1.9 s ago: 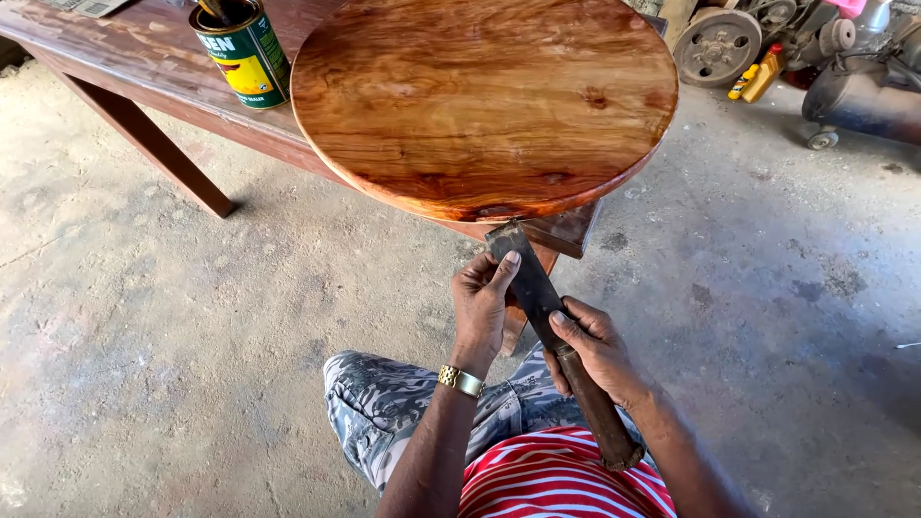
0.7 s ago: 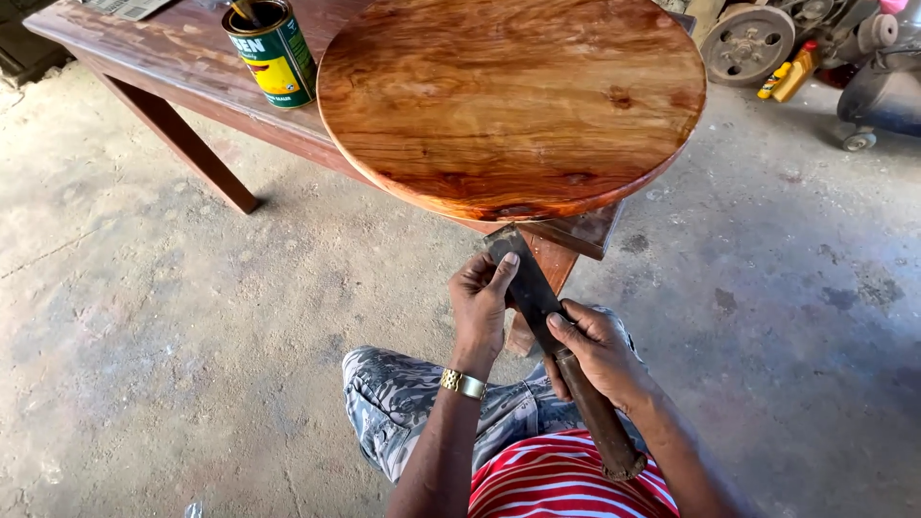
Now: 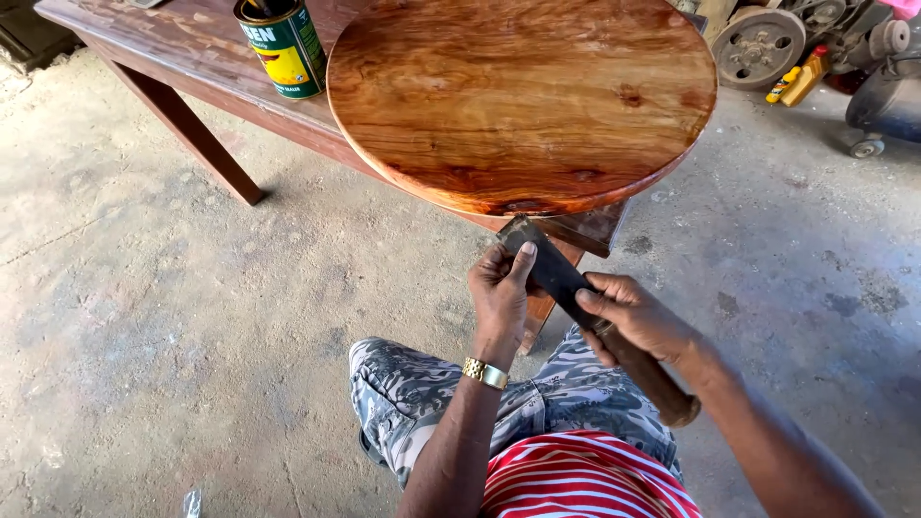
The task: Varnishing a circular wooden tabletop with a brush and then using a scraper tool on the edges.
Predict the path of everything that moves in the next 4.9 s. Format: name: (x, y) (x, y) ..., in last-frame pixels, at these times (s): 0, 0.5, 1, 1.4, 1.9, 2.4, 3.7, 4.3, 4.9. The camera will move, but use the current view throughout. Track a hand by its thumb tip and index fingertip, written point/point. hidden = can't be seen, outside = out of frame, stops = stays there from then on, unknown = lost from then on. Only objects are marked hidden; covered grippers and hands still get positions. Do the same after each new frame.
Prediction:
wide chisel scraper with wooden handle: (594, 318) (668, 401) (670, 399) (662, 392) (593, 373) (542, 360) (530, 347) (519, 347) (516, 355)
left hand: (528, 246)/(533, 250) (541, 267)/(506, 222) (543, 257)/(537, 231) (528, 219)/(523, 226) (538, 264)/(546, 265) (530, 246)/(536, 246) (536, 232)/(546, 236) (535, 228)/(537, 230) (533, 235)/(540, 236)
right hand: (583, 294)/(577, 312) (648, 366)/(645, 382) (679, 367)/(654, 367) (670, 351)/(641, 347) (581, 307)/(549, 331) (540, 307)/(534, 307) (534, 293)/(531, 292) (524, 282)/(521, 286) (526, 294)/(524, 294)

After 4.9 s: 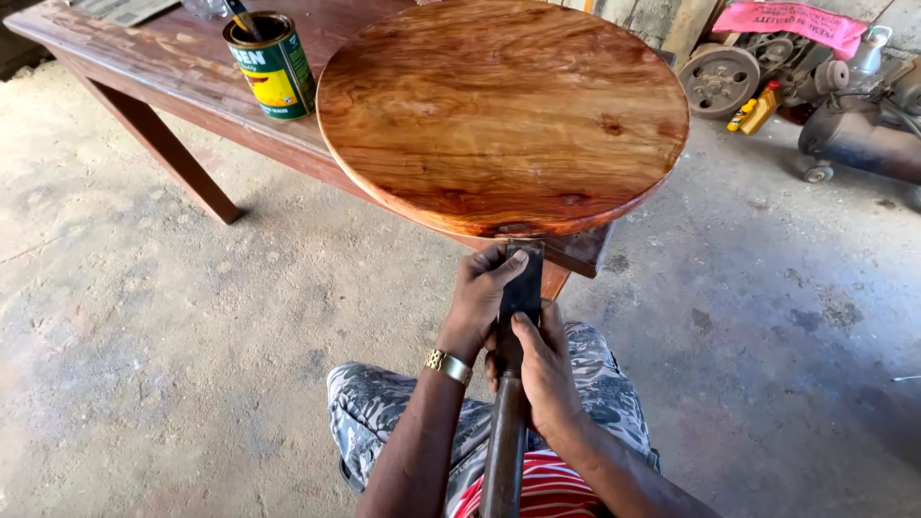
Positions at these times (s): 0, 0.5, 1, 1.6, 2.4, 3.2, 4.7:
wide chisel scraper with wooden handle: (511, 374) (510, 371) (509, 369) (499, 367) (500, 366) (574, 389) (612, 399)
left hand: (525, 254)/(531, 255) (519, 250)/(525, 251) (518, 248)/(523, 251) (519, 246)/(515, 252) (515, 243)/(510, 251) (504, 262)/(510, 275) (499, 234)/(504, 241)
right hand: (520, 313)/(518, 313) (516, 312)/(512, 312) (515, 311)/(513, 311) (507, 303)/(507, 306) (508, 296)/(492, 309) (556, 332)/(548, 332) (575, 341)/(583, 346)

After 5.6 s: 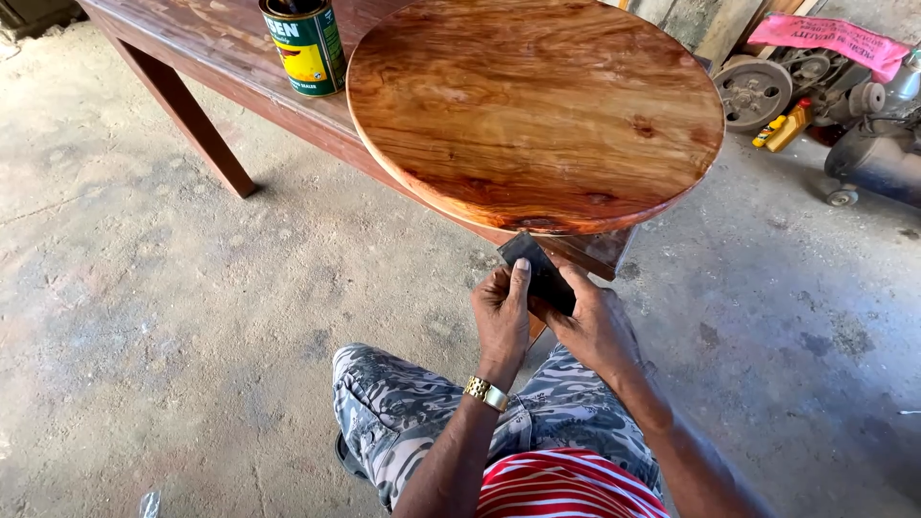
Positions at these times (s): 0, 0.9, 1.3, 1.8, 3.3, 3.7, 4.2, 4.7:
wide chisel scraper with wooden handle: (576, 345) (568, 345) (569, 369) (567, 350) (566, 350) (565, 356) stops
left hand: (521, 264)/(526, 293) (513, 259)/(516, 287) (513, 268)/(519, 291) (514, 264)/(521, 275) (514, 253)/(519, 267) (517, 259)/(519, 276) (517, 256)/(519, 274) (524, 253)/(530, 267)
right hand: (531, 299)/(546, 252) (522, 301)/(541, 282) (527, 308)/(542, 289) (530, 293)/(538, 284) (535, 281)/(536, 278) (537, 290)/(544, 288) stops

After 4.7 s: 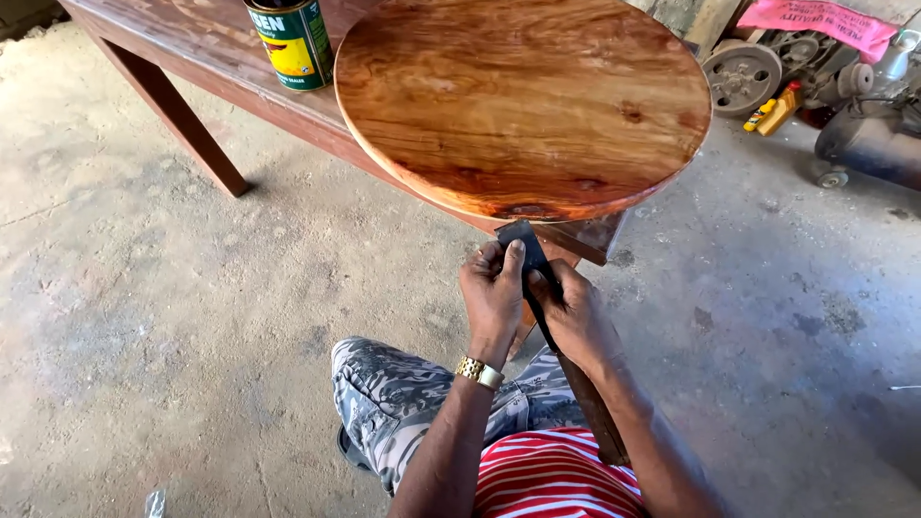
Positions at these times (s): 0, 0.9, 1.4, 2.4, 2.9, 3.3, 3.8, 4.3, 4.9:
wide chisel scraper with wooden handle: (561, 345) (559, 340) (561, 361) (560, 354) (554, 349) (537, 377) (529, 354) (516, 375) (500, 349)
left hand: (517, 244)/(522, 258) (518, 232)/(519, 252) (514, 254)/(514, 274) (519, 242)/(522, 261) (518, 230)/(520, 242) (517, 257)/(514, 271) (531, 232)/(536, 240) (521, 261)/(524, 268) (522, 229)/(529, 238)
right hand: (535, 275)/(538, 275) (534, 267)/(535, 277) (536, 286)/(536, 291) (537, 276)/(535, 291) (530, 269)/(527, 281) (529, 292)/(524, 310) (533, 281)/(531, 281) (524, 305)/(525, 306) (513, 289)/(522, 278)

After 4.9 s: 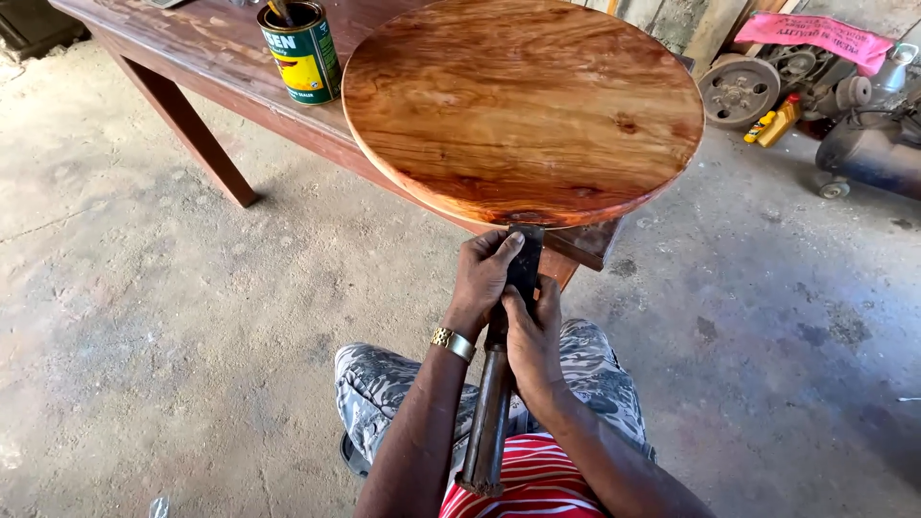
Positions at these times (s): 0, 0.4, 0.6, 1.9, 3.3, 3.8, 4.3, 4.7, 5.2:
wide chisel scraper with wooden handle: (498, 351) (504, 384) (527, 377) (522, 344) (504, 324) (501, 324) (497, 320) (488, 327) (496, 343)
left hand: (518, 235)/(526, 243) (509, 275)/(512, 280) (498, 268)/(513, 269) (525, 253)/(532, 250) (518, 241)/(525, 247) (515, 240)/(522, 247) (513, 238)/(517, 246) (512, 237)/(511, 241) (511, 249)/(513, 252)
right hand: (510, 292)/(519, 282) (509, 316)/(514, 309) (544, 311)/(525, 315) (520, 302)/(509, 308) (509, 288)/(499, 297) (506, 287)/(497, 292) (500, 290)/(493, 293) (497, 296)/(488, 284) (505, 307)/(494, 307)

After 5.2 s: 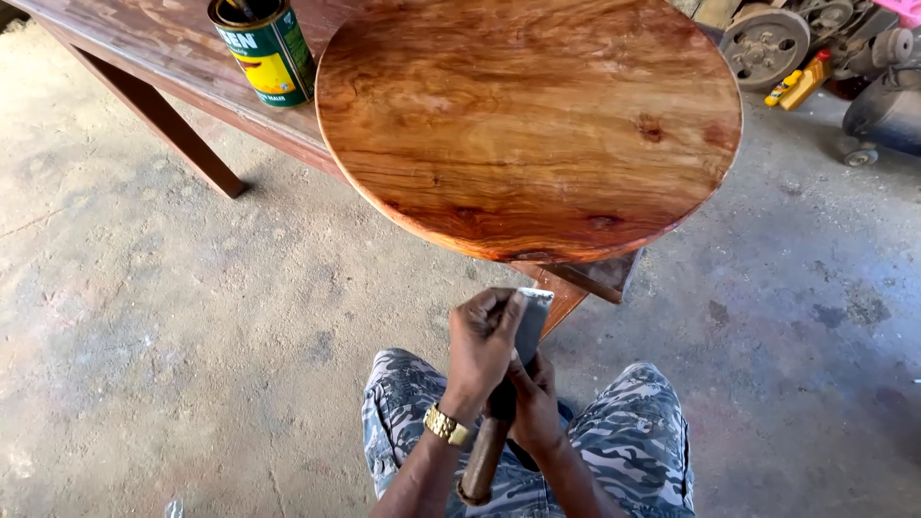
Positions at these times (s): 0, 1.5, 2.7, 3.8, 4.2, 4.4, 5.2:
wide chisel scraper with wooden handle: (504, 397) hidden (524, 385) (548, 397) (589, 406) (583, 410) (555, 385)

